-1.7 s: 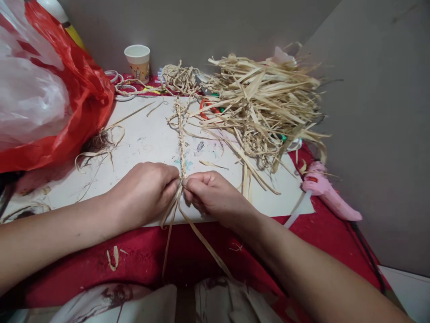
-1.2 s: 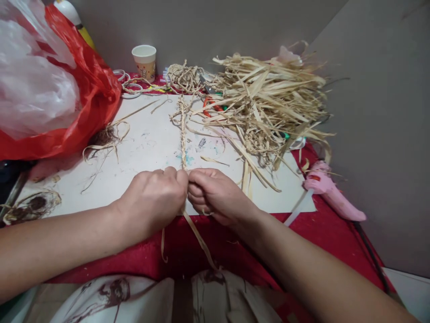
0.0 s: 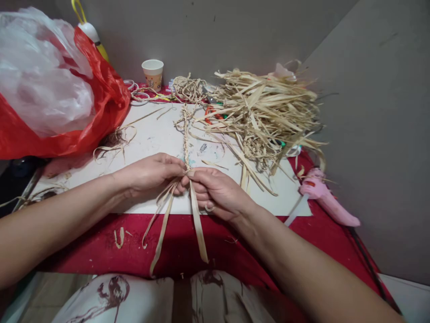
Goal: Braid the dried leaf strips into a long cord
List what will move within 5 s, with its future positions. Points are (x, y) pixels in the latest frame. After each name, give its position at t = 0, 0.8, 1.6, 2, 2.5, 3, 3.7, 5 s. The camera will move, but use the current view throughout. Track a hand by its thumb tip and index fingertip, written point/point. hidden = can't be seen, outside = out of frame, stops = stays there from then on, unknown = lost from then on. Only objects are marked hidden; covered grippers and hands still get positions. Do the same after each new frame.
braided leaf cord: (187, 153) (184, 153) (185, 155) (188, 156) (182, 155) (183, 155) (183, 156) (183, 162)
left hand: (188, 175)/(189, 183) (190, 175)/(185, 186) (189, 179)/(185, 186) (193, 178)/(184, 184) (183, 173)/(173, 178) (184, 175)/(178, 181) (179, 182)/(173, 190) (181, 218)/(183, 211)
right hand: (186, 175)/(187, 185) (186, 179)/(184, 191) (185, 188)/(192, 202) (186, 198)/(190, 201) (203, 163)/(200, 170) (179, 172)/(192, 188) (184, 180)/(189, 190) (181, 182)/(185, 191)

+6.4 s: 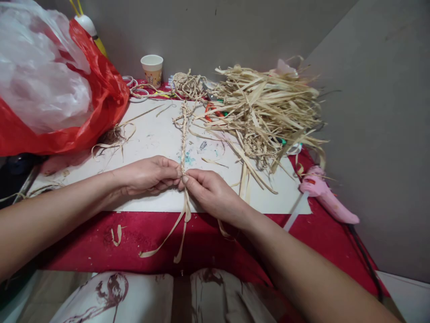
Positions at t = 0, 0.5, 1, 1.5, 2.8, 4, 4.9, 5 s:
left hand: (186, 176)/(180, 185) (189, 179)/(185, 190) (185, 180)/(181, 192) (191, 180)/(185, 189) (184, 183)/(180, 193) (176, 199)/(177, 199) (179, 182)/(183, 193) (177, 180)/(180, 192)
right hand: (184, 179)/(182, 191) (187, 178)/(191, 187) (187, 184)/(191, 197) (170, 214)/(179, 218) (186, 181)/(189, 194) (181, 183)/(191, 195) (182, 180)/(185, 190) (182, 179)/(184, 189)

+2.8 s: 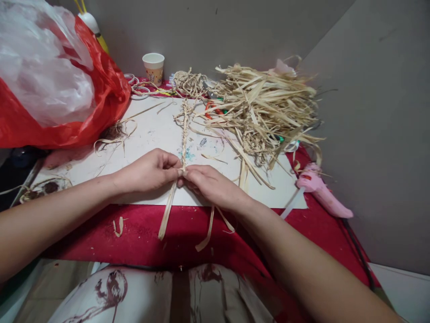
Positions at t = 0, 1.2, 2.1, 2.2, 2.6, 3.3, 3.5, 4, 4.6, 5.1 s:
left hand: (184, 176)/(180, 185) (176, 191)/(177, 192) (179, 174)/(183, 186) (178, 172)/(180, 185) (185, 168)/(183, 182) (184, 171)/(175, 179) (185, 171)/(180, 183) (189, 170)/(184, 181) stops
right hand: (186, 174)/(189, 186) (181, 176)/(191, 187) (182, 173)/(186, 182) (182, 172)/(184, 182) (183, 173)/(183, 185) (188, 173)/(196, 185) (183, 175)/(181, 188) (185, 189)/(186, 195) (290, 158)/(277, 165) (243, 150)/(244, 156)

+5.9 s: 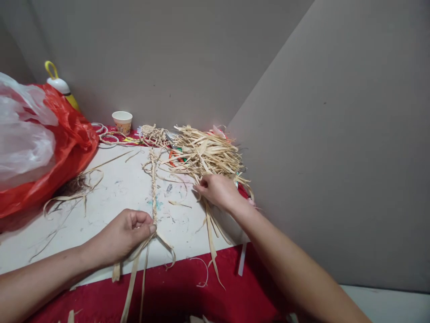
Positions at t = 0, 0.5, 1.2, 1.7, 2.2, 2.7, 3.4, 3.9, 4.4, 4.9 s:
long dried leaf strip: (212, 215) (211, 221) (221, 238) (210, 252) (198, 257) (186, 276) (189, 280) (186, 275) stops
right hand: (199, 187)/(203, 190) (195, 190)/(198, 198) (197, 202)/(200, 207) (192, 214)/(191, 220) (182, 221)/(188, 223) (165, 236)/(166, 238) (166, 242)/(167, 249) (161, 235)/(158, 235) (157, 232)/(158, 250) (158, 233)/(162, 247)

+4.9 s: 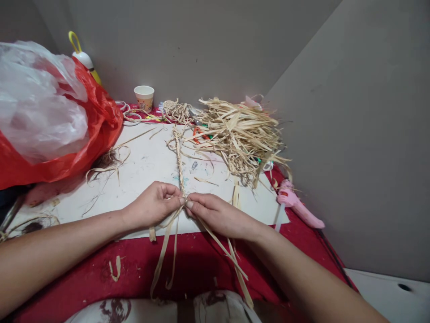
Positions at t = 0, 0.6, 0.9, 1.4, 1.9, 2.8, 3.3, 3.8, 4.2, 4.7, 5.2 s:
braided leaf cord: (181, 177) (181, 177) (182, 177) (183, 181) (184, 185) (182, 178) (181, 178) (184, 178) (181, 179) (184, 181) (186, 183)
long dried leaf strip: (215, 240) (221, 236) (219, 245) (220, 252) (227, 266) (223, 254) (215, 251) (220, 250) hidden hidden hidden
left hand: (189, 200)/(185, 209) (187, 202)/(182, 209) (184, 205)/(185, 212) (181, 206)/(177, 215) (183, 220)/(181, 221) (186, 200)/(187, 206) (181, 206)/(184, 217) (190, 199)/(185, 212) (184, 203)/(181, 215) (188, 205)/(183, 218) (193, 207)/(188, 216)
right hand: (187, 203)/(191, 216) (183, 198)/(198, 210) (184, 203)/(194, 215) (186, 205)/(189, 217) (183, 207)/(199, 218) (183, 200)/(186, 214) (181, 203)/(184, 217) (184, 204)/(184, 216) (189, 206)/(193, 219) (183, 212)/(190, 227) (182, 218)/(187, 234)

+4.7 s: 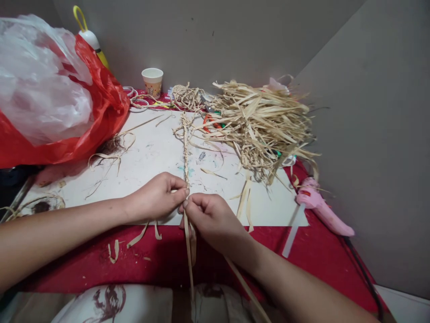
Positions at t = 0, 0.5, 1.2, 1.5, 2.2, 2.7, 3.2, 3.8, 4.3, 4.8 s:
braided leaf cord: (186, 170) (188, 172) (186, 175) (186, 174) (184, 172) (182, 172) (186, 177) (183, 180) (180, 178) (179, 175)
left hand: (189, 195)/(182, 209) (194, 198)/(188, 207) (191, 190)/(185, 201) (197, 198)/(187, 208) (187, 195)/(181, 208) (177, 199)/(179, 213) (187, 210)/(191, 224) (183, 216)/(186, 220) (164, 200)/(169, 194) (178, 199)/(178, 213)
right hand: (183, 203)/(189, 219) (182, 208)/(186, 225) (212, 207)/(209, 219) (184, 203)/(181, 198) (182, 195)/(194, 212) (178, 197)/(188, 215) (180, 199)/(192, 218) (179, 208)/(197, 217) (176, 203)/(177, 214) (177, 200)/(181, 215)

